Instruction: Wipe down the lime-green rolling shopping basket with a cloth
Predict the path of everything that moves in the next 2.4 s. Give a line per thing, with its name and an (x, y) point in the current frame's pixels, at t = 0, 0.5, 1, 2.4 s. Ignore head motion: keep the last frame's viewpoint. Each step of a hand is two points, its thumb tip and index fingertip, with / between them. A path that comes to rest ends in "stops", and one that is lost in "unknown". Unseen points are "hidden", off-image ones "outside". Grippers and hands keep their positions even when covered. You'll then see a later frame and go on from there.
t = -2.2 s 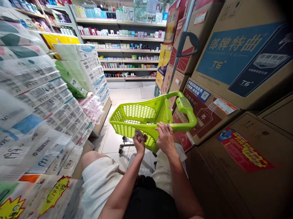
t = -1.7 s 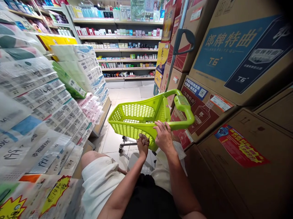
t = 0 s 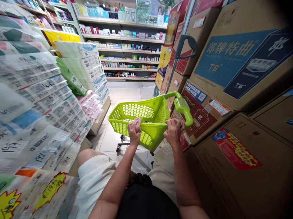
lime-green rolling shopping basket: (143, 121) (142, 121) (136, 121) (140, 121)
pinkish-gray cloth: (136, 125) (123, 124) (114, 131) (116, 136)
left hand: (138, 130)/(137, 120) (124, 128)/(122, 121) (118, 133)/(115, 125) (115, 139)/(117, 132)
right hand: (169, 130)/(164, 123) (169, 129)/(164, 124) (166, 119)/(162, 115) (136, 129)/(138, 133)

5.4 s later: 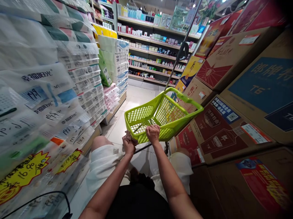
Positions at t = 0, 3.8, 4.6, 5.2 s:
pinkish-gray cloth: hidden hidden (135, 131) (140, 134)
right hand: (148, 126)/(147, 131) (147, 137)/(149, 142) (153, 139)/(154, 144) (156, 138)/(155, 143)

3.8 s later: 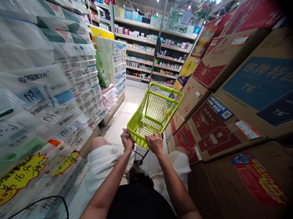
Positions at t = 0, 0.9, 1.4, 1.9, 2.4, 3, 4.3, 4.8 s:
pinkish-gray cloth: hidden (133, 130) (139, 134) (133, 126) hidden hidden hidden (150, 128)
right hand: (145, 136)/(147, 141) (151, 138)/(152, 143) (154, 137)/(153, 142) (153, 137)/(153, 141) (152, 141)/(151, 145) (155, 141)/(154, 145) (156, 141)/(158, 146) (162, 139)/(163, 145)

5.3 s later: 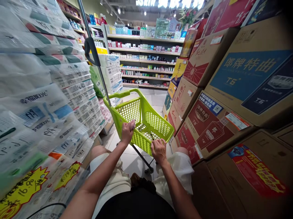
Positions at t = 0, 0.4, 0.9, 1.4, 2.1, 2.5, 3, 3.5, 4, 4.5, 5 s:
pinkish-gray cloth: (131, 125) (135, 129) (114, 115) (109, 116) (118, 123) (114, 120) (134, 134) (149, 144) (153, 151) (153, 157) (145, 138)
left hand: (135, 130)/(137, 124) (130, 130)/(134, 125) (116, 122)/(118, 116) (111, 122)/(110, 115) (119, 126)/(121, 121) (117, 126)/(117, 120) (131, 136)/(134, 131) (144, 148)/(149, 141) (153, 156)/(158, 152) (154, 157)/(157, 155) (145, 148)/(147, 142)
right hand: (153, 144)/(151, 145) (155, 143)/(153, 146) (156, 143)/(155, 147) (156, 144)/(155, 147) (157, 143)/(156, 148) (156, 143)/(156, 148) (155, 144)/(154, 147) (163, 144)/(157, 141) (169, 141)/(159, 138) (168, 140)/(158, 139) (166, 141)/(156, 140)

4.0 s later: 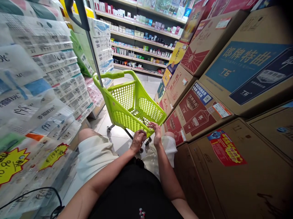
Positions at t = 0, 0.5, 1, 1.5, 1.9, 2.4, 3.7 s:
pinkish-gray cloth: (143, 135) (142, 140) (137, 123) (131, 129) (128, 128) hidden (117, 121)
left hand: (143, 140)/(147, 136) (143, 141)/(146, 139) (135, 133)/(138, 127) (132, 132)/(134, 127) (130, 129)/(129, 125) unknown
right hand: (159, 127)/(150, 124) (159, 125)/(149, 124) (157, 126)/(147, 126) (155, 126)/(144, 128) (141, 130)/(140, 128) (146, 131)/(144, 130) (152, 130)/(151, 131)

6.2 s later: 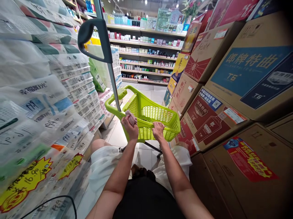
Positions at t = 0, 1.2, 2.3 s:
pinkish-gray cloth: (130, 118) (120, 124) (118, 116)
left hand: (132, 125)/(129, 117) (123, 129)/(121, 121) (120, 121)/(119, 111)
right hand: (153, 129)/(151, 126) (159, 131)/(156, 127) (134, 123)/(133, 119)

